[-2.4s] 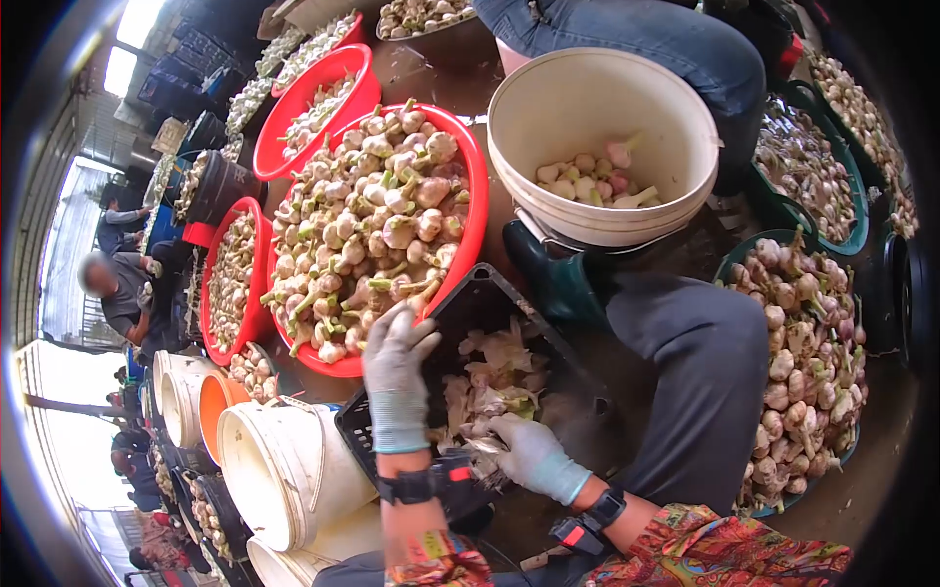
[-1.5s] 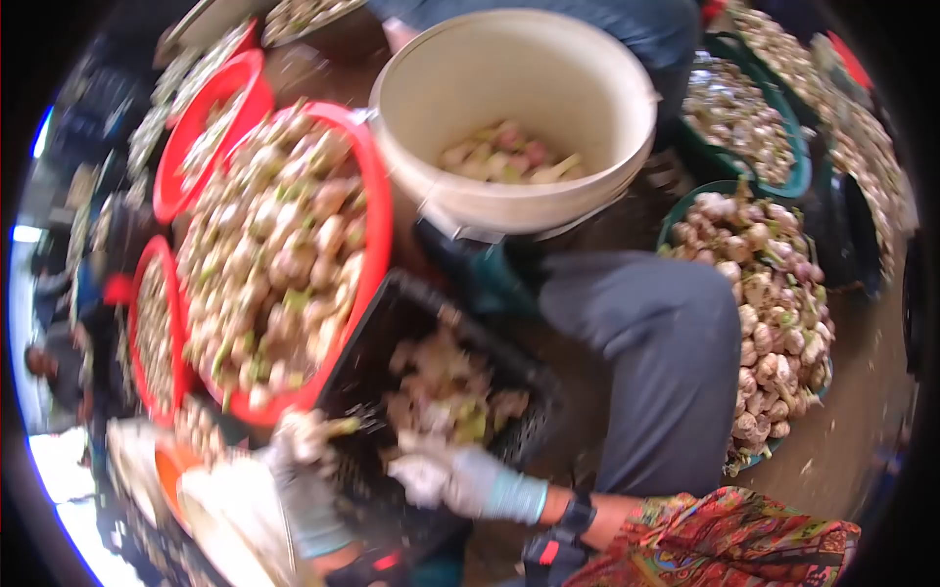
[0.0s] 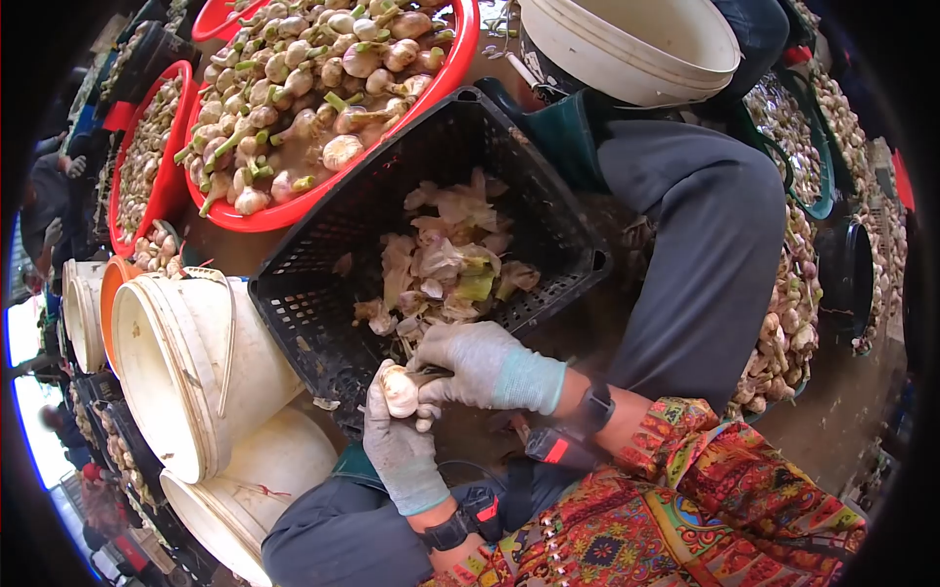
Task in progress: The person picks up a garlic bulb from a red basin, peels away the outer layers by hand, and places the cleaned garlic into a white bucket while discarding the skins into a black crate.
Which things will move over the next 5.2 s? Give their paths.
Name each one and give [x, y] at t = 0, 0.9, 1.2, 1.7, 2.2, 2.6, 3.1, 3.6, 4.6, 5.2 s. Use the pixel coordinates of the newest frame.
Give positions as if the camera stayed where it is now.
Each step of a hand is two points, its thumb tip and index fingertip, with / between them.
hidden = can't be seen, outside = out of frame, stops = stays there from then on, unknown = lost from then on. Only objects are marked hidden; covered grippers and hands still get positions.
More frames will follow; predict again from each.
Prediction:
garlic bulb with thin green stem: [397, 390] [366, 400] [365, 404] [387, 378] [391, 386] [387, 384] [399, 386] [386, 401] hidden hidden
large pinkish garlic bulb: [342, 151] [342, 151] [342, 151] [342, 151] [342, 151] [342, 151] [342, 151] [342, 151] [344, 148] [320, 256]
small black-handled knife: [423, 373] [408, 377] [402, 379] [426, 329] [415, 367] [439, 309] hidden hidden hidden hidden
left hand: [364, 386]/[389, 364] [342, 433]/[347, 379] [350, 422]/[351, 389] [372, 397]/[380, 364] [393, 389]/[375, 375] [368, 404]/[366, 371] [363, 401]/[377, 359] [343, 407]/[373, 372] [350, 155]/[329, 140] [276, 251]/[319, 227]
right hand: [417, 391]/[419, 364] [433, 315]/[447, 285] [400, 410]/[403, 379] [415, 355]/[410, 354] [412, 378]/[422, 361] [417, 334]/[422, 319] [446, 310]/[450, 278] [415, 349]/[420, 338] [424, 291]/[422, 286] [433, 292]/[426, 228]

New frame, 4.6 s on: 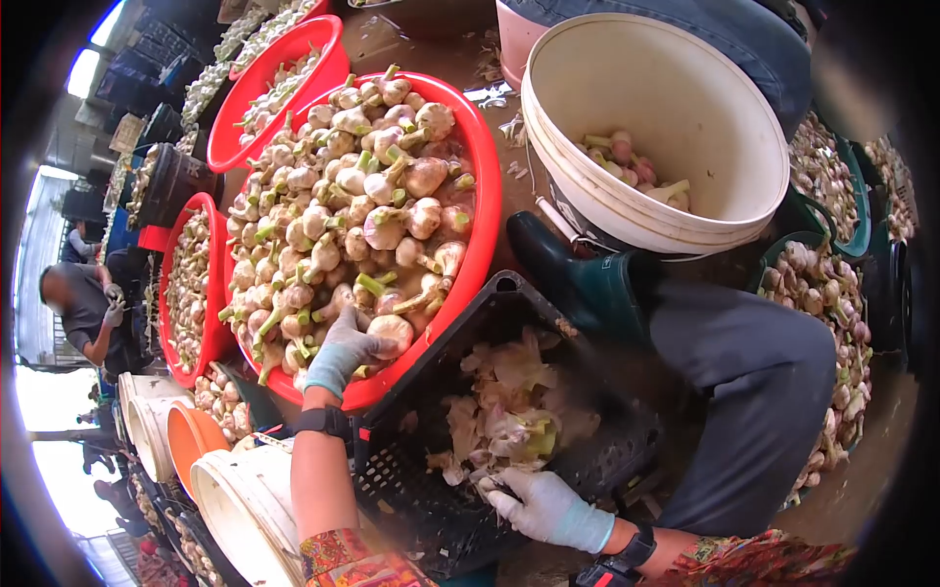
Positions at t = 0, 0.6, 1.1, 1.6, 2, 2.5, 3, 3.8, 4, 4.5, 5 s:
large pinkish garlic bulb: [389, 335] [395, 493] [460, 579] [464, 576] [474, 584] [480, 564] outside [461, 565] [459, 572] [463, 541] [455, 575]
left hand: [397, 345]/[372, 320] [354, 488]/[388, 464] [425, 578]/[455, 565] [428, 574]/[456, 562] [438, 585]/[463, 568] [470, 580]/[458, 546] outside [463, 582]/[448, 552] outside/[437, 558] [477, 559]/[466, 536] outside/[473, 579]
right hand: [491, 496]/[489, 482] [499, 533]/[486, 484] [491, 578]/[470, 555] [492, 569]/[489, 562] [499, 578]/[498, 557] [488, 535]/[488, 527] [506, 506]/[502, 476] [487, 555]/[491, 541] [479, 565]/[484, 546] [482, 543]/[489, 530] [482, 570]/[467, 541]

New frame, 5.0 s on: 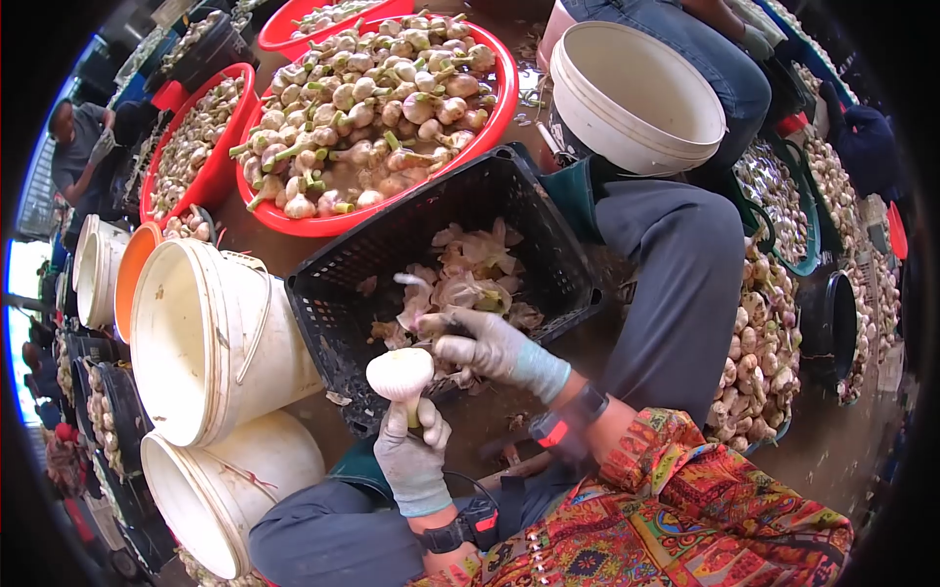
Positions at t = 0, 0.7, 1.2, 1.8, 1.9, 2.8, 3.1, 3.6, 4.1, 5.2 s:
large pinkish garlic bulb: [399, 373] [417, 356] [410, 364] [159, 504] hidden hidden hidden hidden hidden hidden
small pale garlic bulb: hidden hidden hidden hidden hidden [352, 206] [381, 365] [400, 384] [427, 373] [400, 372]
small black-handled knife: [452, 329] [490, 276] [467, 296] hidden hidden hidden hidden hidden hidden hidden
left hand: [389, 407]/[414, 391] [405, 389]/[430, 385] [393, 391]/[420, 377] [128, 435]/[125, 386] [189, 253]/[216, 219] [329, 199]/[344, 191] [349, 368]/[382, 345] [369, 384]/[398, 372] [413, 372]/[409, 349] [377, 391]/[383, 357]
right hand: [438, 347]/[422, 333] [469, 286]/[464, 285] [443, 304]/[441, 297] [447, 327]/[454, 318] [451, 333]/[457, 320] [464, 291]/[450, 281] [433, 374]/[410, 334] [443, 363]/[420, 375] [444, 358]/[447, 352] [462, 332]/[470, 306]

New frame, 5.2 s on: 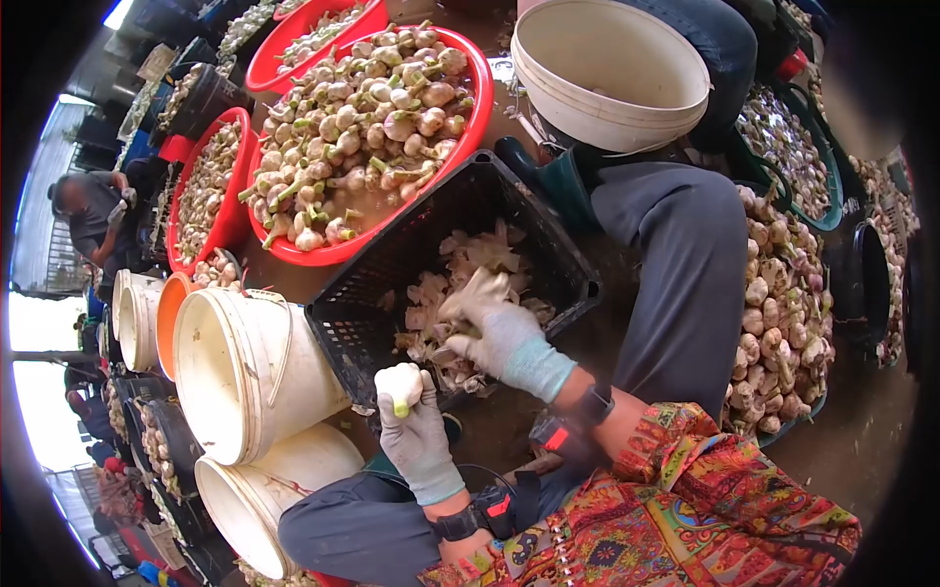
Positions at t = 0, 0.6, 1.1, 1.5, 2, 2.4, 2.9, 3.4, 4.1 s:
small pale garlic bulb: [398, 386] [429, 356] [411, 372] [397, 371] [208, 520] hidden hidden hidden hidden
brownish garlic bulb: hidden hidden hidden hidden hidden hidden hidden [340, 225] [398, 399]
small black-handled knife: hidden [448, 340] [481, 300] [445, 329] [453, 319] [459, 312] [467, 298] [443, 288] hidden
left hand: [378, 404]/[384, 373] [406, 379]/[405, 358] [412, 399]/[406, 378] [398, 397]/[410, 379] [227, 532]/[216, 513] [259, 276]/[268, 262] [389, 199]/[392, 171] [318, 227]/[333, 214] [373, 405]/[393, 387]
right hand: [451, 343]/[459, 317] [441, 359]/[453, 346] [458, 308]/[475, 301] [428, 342]/[436, 338] [462, 307]/[455, 306] [448, 319]/[451, 311] [457, 299]/[461, 301] [448, 294]/[444, 280] [425, 386]/[410, 376]

